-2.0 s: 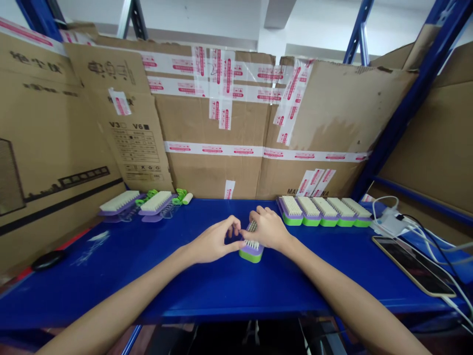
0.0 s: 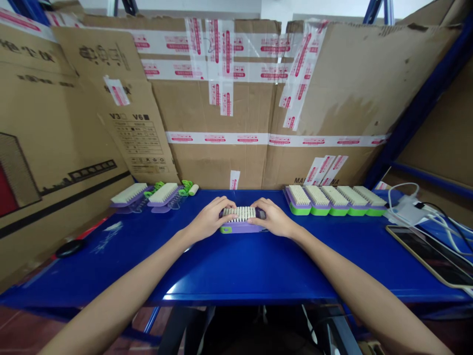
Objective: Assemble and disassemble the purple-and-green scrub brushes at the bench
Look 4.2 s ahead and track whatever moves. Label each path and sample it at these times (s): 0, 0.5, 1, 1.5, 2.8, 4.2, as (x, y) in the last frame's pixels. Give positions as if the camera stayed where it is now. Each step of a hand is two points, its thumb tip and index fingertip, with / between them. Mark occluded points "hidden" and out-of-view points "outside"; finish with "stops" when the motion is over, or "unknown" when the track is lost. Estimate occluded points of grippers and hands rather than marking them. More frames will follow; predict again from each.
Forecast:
left hand: (236, 214)/(234, 211) (237, 214)/(234, 214) (238, 217)/(237, 206) (242, 223)/(238, 218) (237, 214)/(234, 213) (238, 214)/(231, 220)

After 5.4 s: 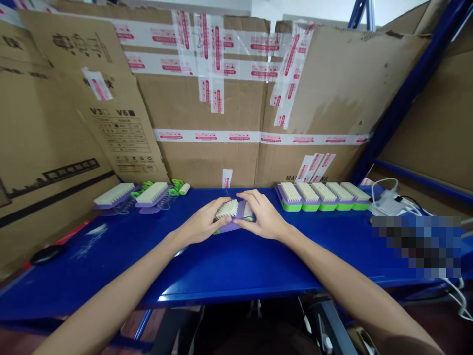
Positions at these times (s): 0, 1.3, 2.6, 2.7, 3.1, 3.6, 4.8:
purple-and-green scrub brush: (234, 215) (229, 211) (225, 202) (222, 199) (214, 200) (220, 201) (229, 206)
clear plastic brush cap: (249, 211) (245, 210) (275, 186) (275, 188) (265, 197) (265, 207) (263, 206)
left hand: (231, 217)/(231, 200) (234, 228)/(230, 199) (229, 216)/(221, 191) (227, 210)/(218, 186) (219, 198)/(211, 183) (224, 203)/(217, 188) (230, 218)/(226, 193)
right hand: (234, 223)/(235, 196) (234, 226)/(234, 199) (263, 190)/(269, 170) (262, 190)/(266, 173) (257, 205)/(262, 191) (260, 212)/(262, 203) (266, 215)/(257, 201)

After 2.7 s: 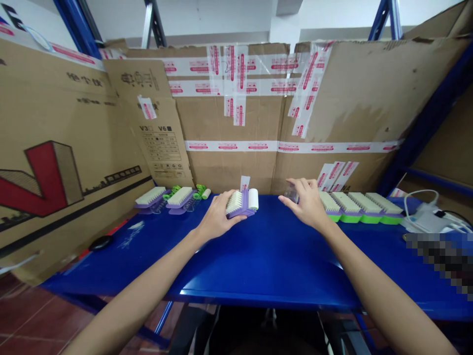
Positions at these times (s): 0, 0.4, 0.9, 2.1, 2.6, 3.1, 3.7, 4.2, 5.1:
purple-and-green scrub brush: (241, 204) (234, 205) (238, 206) (247, 212) stops
clear plastic brush cap: (292, 195) (282, 205) (282, 215) (280, 213) (279, 217) (278, 216) (280, 217) (278, 217) hidden
left hand: (245, 215)/(237, 192) (238, 204)/(231, 189) (242, 209)/(236, 194) (248, 223)/(244, 199) (249, 226)/(245, 202) stops
right hand: (279, 197)/(284, 181) (274, 212)/(278, 198) (276, 219)/(279, 211) (282, 222)/(274, 208) (281, 223)/(268, 212) (277, 222)/(274, 220) (277, 226)/(277, 209) (280, 227)/(280, 209) (255, 221)/(261, 210)

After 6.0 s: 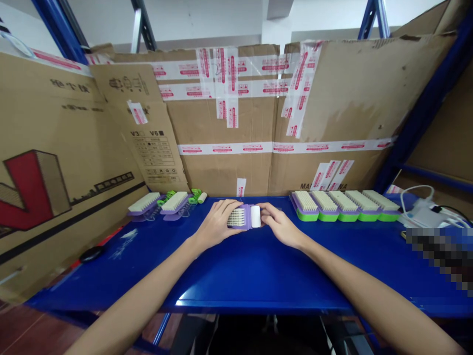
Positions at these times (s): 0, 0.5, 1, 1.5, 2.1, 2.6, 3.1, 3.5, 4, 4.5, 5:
purple-and-green scrub brush: (243, 217) (243, 215) (245, 218) (245, 218) (247, 221) (248, 224) (247, 227) (245, 227) (240, 234) (235, 239) (234, 241)
left hand: (244, 228)/(244, 204) (239, 222)/(242, 203) (240, 228)/(241, 206) (243, 229)/(244, 207) (244, 229)/(246, 208) (244, 233)/(244, 213) (252, 240)/(242, 212) (241, 246)/(244, 212) (232, 224)/(236, 225) (224, 220)/(229, 230) (217, 213)/(222, 229)
right hand: (258, 216)/(253, 211) (255, 220)/(252, 209) (259, 215)/(253, 209) (257, 217)/(253, 210) (250, 227)/(250, 208) (250, 231)/(248, 217) (251, 231)/(249, 219) (248, 233)/(249, 221) (245, 241)/(243, 226) (242, 244)/(238, 227) (240, 245)/(237, 228)

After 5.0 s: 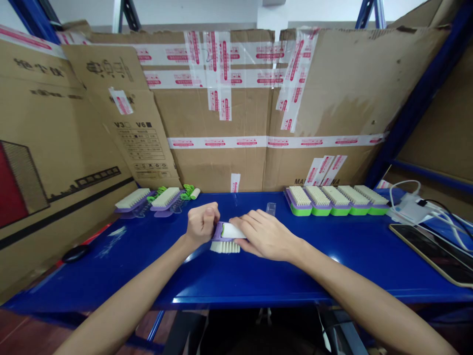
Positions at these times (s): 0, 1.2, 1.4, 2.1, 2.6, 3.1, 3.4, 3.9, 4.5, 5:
purple-and-green scrub brush: (227, 237) (248, 227) (248, 227) (251, 225) (251, 225) (253, 224) (252, 224) (248, 220) stops
left hand: (209, 208)/(215, 224) (238, 223)/(237, 207) (237, 223)/(238, 206) (239, 224)/(239, 209) (240, 225)/(240, 213) (241, 226)/(240, 207) (241, 226)/(238, 207) (237, 214)/(236, 200) (236, 217)/(234, 201) (236, 215)/(226, 207)
right hand: (233, 240)/(230, 223) (245, 220)/(242, 209) (246, 220)/(243, 209) (250, 219)/(244, 203) (251, 215)/(246, 210) (252, 211)/(251, 209) (249, 212)/(248, 208) (244, 221)/(245, 194) (244, 223)/(243, 200) (244, 222)/(244, 198)

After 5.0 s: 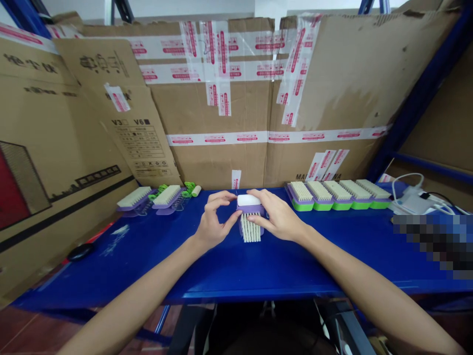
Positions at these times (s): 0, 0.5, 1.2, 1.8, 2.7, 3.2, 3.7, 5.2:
purple-and-green scrub brush: (251, 217) (251, 217) (253, 219) (252, 220) (251, 221) (253, 224) (250, 225) (250, 229)
left hand: (239, 212)/(229, 203) (239, 214)/(233, 206) (241, 216)/(238, 209) (243, 216)/(239, 213) (243, 214)/(238, 207) (245, 217)/(239, 212) (243, 218)/(236, 220) (243, 216)/(236, 220)
right hand: (247, 218)/(246, 194) (247, 222)/(247, 195) (247, 221)/(249, 197) (246, 227)/(246, 200) (244, 226)/(244, 201) (250, 213)/(246, 207) stops

